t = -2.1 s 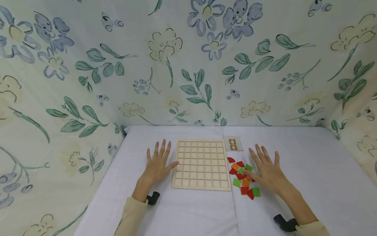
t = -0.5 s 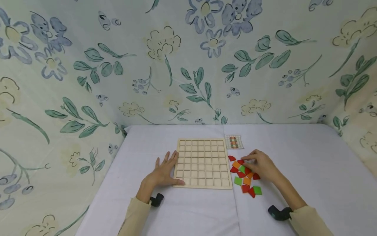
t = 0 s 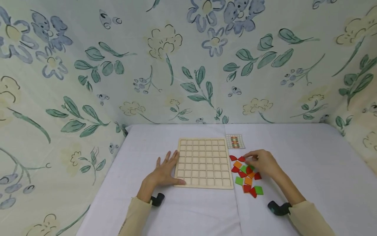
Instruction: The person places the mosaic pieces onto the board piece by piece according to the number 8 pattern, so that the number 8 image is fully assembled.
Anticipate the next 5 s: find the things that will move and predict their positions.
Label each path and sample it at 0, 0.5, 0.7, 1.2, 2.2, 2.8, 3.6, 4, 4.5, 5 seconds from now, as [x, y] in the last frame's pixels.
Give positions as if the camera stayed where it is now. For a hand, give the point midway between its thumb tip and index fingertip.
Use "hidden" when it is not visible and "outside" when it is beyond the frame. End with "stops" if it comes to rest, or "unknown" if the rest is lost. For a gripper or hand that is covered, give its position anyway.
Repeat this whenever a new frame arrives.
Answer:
red quarter-circle mosaic piece: [242, 159] [241, 159] [241, 158] [243, 157] [243, 158] [238, 154] [212, 148] [211, 148] stops
right hand: [248, 161] [244, 159] [244, 159] [245, 160] [248, 160] [242, 155] [214, 149] [214, 149] [212, 148] [218, 149]

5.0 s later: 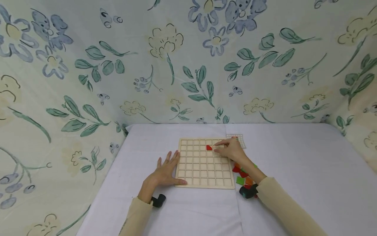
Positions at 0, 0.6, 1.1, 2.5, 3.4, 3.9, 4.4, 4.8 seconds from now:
green square mosaic piece: [253, 166] [253, 166] [252, 166] [221, 153] [212, 153] stops
right hand: [218, 148] [255, 163] [256, 166] [225, 153] [217, 154] [216, 154] [215, 154] [232, 154]

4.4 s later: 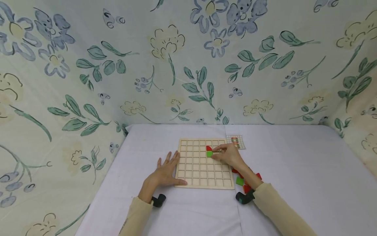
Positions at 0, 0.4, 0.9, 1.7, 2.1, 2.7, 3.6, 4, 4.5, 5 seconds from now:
red quarter-circle mosaic piece: [233, 159] [233, 159] [233, 159] [236, 158] [238, 158] [242, 159] [232, 157] [216, 159] [212, 160] [210, 159]
right hand: [215, 154] [232, 155] [244, 162] [239, 159] [240, 159] [246, 159] [236, 158] [218, 160] [215, 161] [213, 160]

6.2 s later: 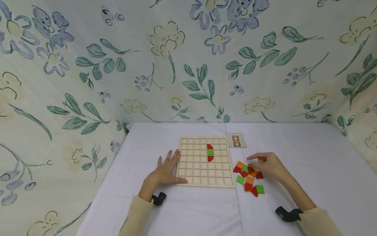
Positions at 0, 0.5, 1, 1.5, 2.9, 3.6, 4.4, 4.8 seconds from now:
orange square mosaic piece: [240, 165] [241, 164] [240, 164] [242, 161] [205, 147] stops
right hand: [251, 162] [246, 166] [246, 164] [247, 164] [209, 148] [207, 148] [246, 157] [255, 167]

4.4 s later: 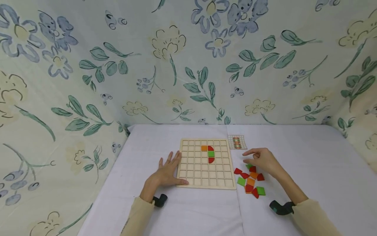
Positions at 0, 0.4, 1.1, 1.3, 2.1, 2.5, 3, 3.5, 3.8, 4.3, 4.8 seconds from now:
red quarter-circle mosaic piece: [237, 172] [237, 172] [237, 172] [237, 171] [240, 163] [241, 164] [241, 164] [239, 164] [236, 160] [208, 150] [198, 148]
right hand: [247, 159] [255, 168] [242, 171] [240, 171] [245, 166] [246, 162] [246, 165] [245, 165] [242, 160] [213, 151] [202, 149]

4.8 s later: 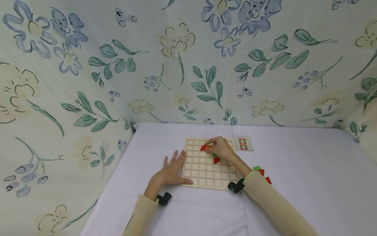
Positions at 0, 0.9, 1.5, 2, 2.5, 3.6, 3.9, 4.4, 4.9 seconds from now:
green square mosaic piece: [257, 168] [257, 168] [257, 168] [258, 167] [257, 167] [253, 165] [252, 165] [250, 162] [231, 156]
right hand: [207, 149] [217, 147] [259, 166] [260, 170] [261, 170] [258, 168] [258, 168] [257, 166] [237, 158]

